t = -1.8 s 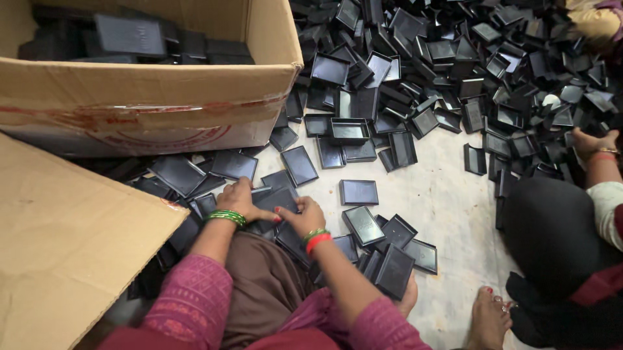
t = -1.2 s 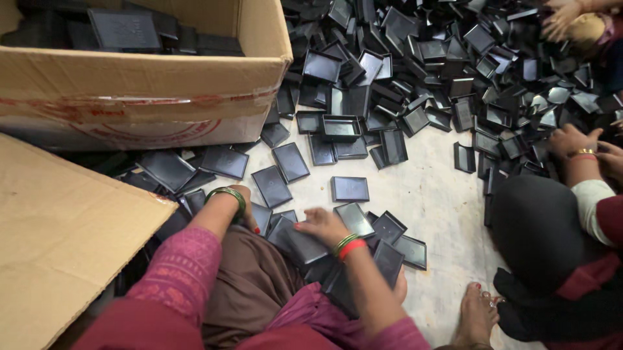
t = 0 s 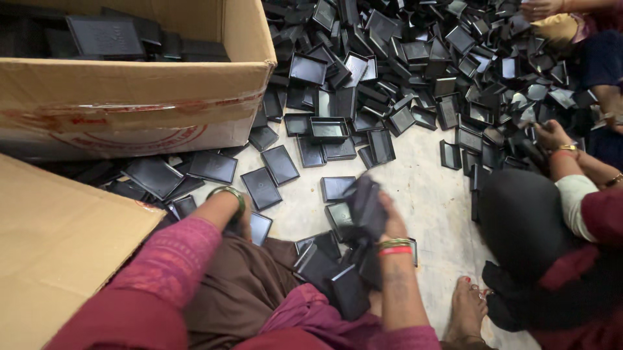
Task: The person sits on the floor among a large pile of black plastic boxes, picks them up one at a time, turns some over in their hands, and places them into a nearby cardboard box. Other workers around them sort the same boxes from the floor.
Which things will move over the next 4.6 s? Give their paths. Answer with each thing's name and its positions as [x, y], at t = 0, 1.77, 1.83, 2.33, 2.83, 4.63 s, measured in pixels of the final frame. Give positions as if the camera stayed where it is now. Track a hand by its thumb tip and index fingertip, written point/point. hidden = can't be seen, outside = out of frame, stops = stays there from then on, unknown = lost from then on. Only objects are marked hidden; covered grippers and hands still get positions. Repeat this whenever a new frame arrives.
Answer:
black plastic box: [234, 227] [313, 278] [315, 279] [263, 52] hidden hidden
stack of black plastic boxes: [352, 284] [352, 284] [352, 284] [341, 278] [343, 278] [303, 231]
left hand: [245, 247]/[239, 215] [330, 278]/[304, 242] [329, 279]/[305, 243] [276, 106]/[199, 10] [264, 89]/[226, 27] [267, 34]/[237, 4]
right hand: [378, 188]/[366, 183] [317, 4]/[312, 2] [336, 67]/[333, 55] [344, 272]/[373, 250] [344, 263]/[370, 245] [287, 253]/[315, 212]

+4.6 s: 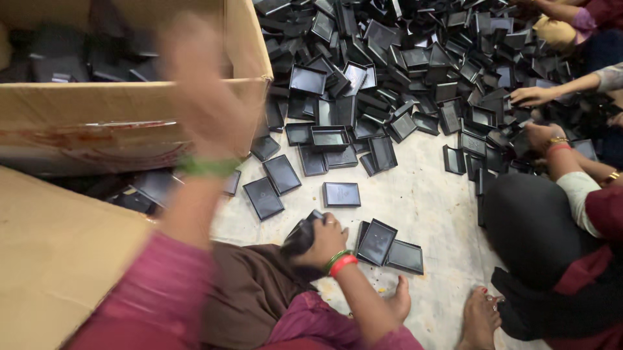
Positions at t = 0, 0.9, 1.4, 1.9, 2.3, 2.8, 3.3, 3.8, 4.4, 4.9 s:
stack of black plastic boxes: [304, 238] [292, 251] [316, 234] outside hidden hidden hidden hidden hidden hidden
black plastic box: [282, 174] [310, 134] hidden hidden hidden hidden hidden hidden hidden hidden
black plastic box: [342, 194] [342, 194] [342, 194] [336, 194] [332, 194] [410, 248] [388, 241] [369, 198] hidden hidden
black plastic box half: [377, 242] [377, 242] [377, 242] [377, 242] [377, 242] [377, 242] [377, 242] [377, 242] [377, 242] [310, 192]
black plastic box half: [404, 257] [404, 257] [404, 257] [404, 257] [404, 257] [404, 261] [377, 240] [373, 233] stops
flat black plastic lid: [231, 182] [231, 182] [231, 182] [231, 182] [244, 181] [351, 234] [325, 234] [297, 232] [298, 224] [273, 194]
left hand: [257, 49]/[227, 23] [316, 146]/[300, 103] [249, 167]/[250, 162] [237, 179]/[238, 151] [250, 201]/[236, 170] [365, 228]/[360, 228] [331, 255]/[315, 218] [305, 197]/[313, 217] [318, 196]/[315, 205] [261, 169]/[263, 193]
right hand: [288, 260]/[316, 220] [294, 277]/[304, 236] [302, 241]/[324, 214] outside [328, 210]/[336, 170] [397, 261]/[411, 234] [368, 253]/[391, 231] [397, 170]/[373, 179] [271, 13]/[285, 13] [308, 222]/[307, 195]

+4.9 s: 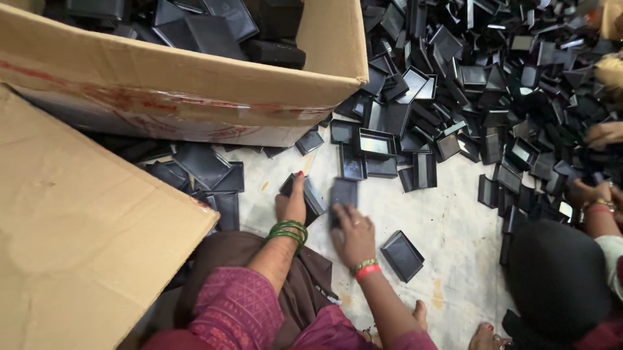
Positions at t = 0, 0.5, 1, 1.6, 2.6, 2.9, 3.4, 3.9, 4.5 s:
black plastic box with logo: [302, 197] [299, 184] [325, 185] [317, 186] [322, 184] [329, 184] [342, 192] [334, 186] [348, 194]
black plastic box half: [344, 197] [397, 186] stops
left hand: [302, 165]/[294, 188] [289, 153]/[302, 165] [322, 154]/[338, 166] [307, 153]/[320, 160] [322, 155]/[329, 163] [336, 159]/[340, 167] [339, 160]/[344, 168] [326, 152]/[345, 165] [355, 181]/[333, 190]
right hand: [333, 227]/[339, 199] [322, 202]/[335, 173] [337, 187]/[345, 171] [343, 196]/[355, 180] [343, 190]/[352, 186] [334, 189]/[341, 176] [341, 193]/[354, 171] [331, 185]/[340, 168] [347, 210]/[351, 196]

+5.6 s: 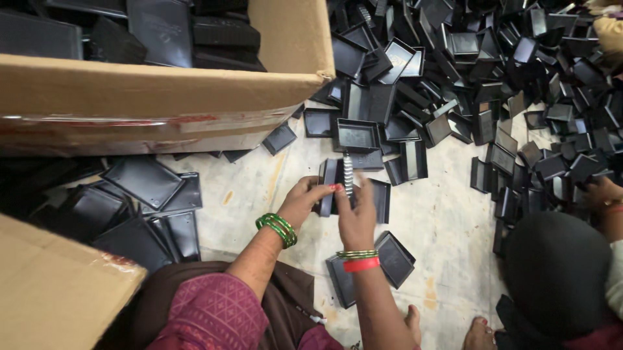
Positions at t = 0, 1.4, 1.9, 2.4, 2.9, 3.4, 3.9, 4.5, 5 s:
black plastic box half: [336, 185] [310, 274] stops
small ribbed black plastic box: [279, 139] [279, 139] [275, 146] [311, 190] [315, 179] [284, 162] [294, 175] [308, 180] [316, 169]
black plastic box half: hidden hidden hidden hidden hidden [304, 149] [329, 174] [330, 181] [322, 170]
left hand: [339, 177]/[338, 173] [300, 152]/[282, 157] [280, 137]/[267, 145] [301, 146]/[312, 157] [304, 145]/[322, 159] [298, 143]/[299, 145] [294, 145]/[310, 155] [314, 152]/[326, 156] [315, 150]/[330, 165]
right hand: [337, 191]/[360, 173] [325, 230]/[328, 213] [272, 154]/[277, 131] [329, 215]/[325, 188] [332, 194]/[345, 168] [300, 156]/[311, 131] [351, 155]/[340, 148] [335, 176]/[334, 159] [320, 175]/[329, 159]

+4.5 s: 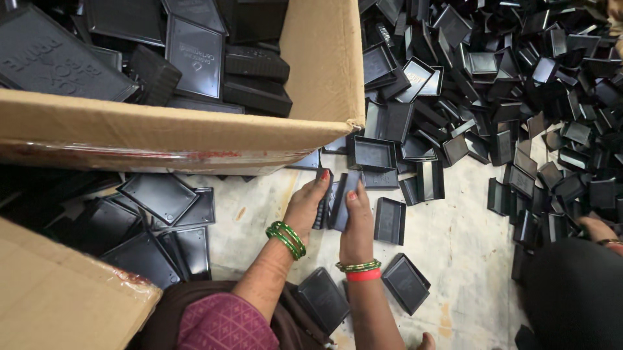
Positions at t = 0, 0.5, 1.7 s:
small ribbed black plastic box: [322, 199] [330, 188] [322, 278]
black plastic box half: [344, 200] [336, 189] hidden
left hand: [329, 170]/[340, 174] [331, 169]/[344, 183] [305, 153]/[283, 168]
right hand: [349, 195]/[349, 177] [334, 193]/[343, 177] [305, 191]/[307, 186]

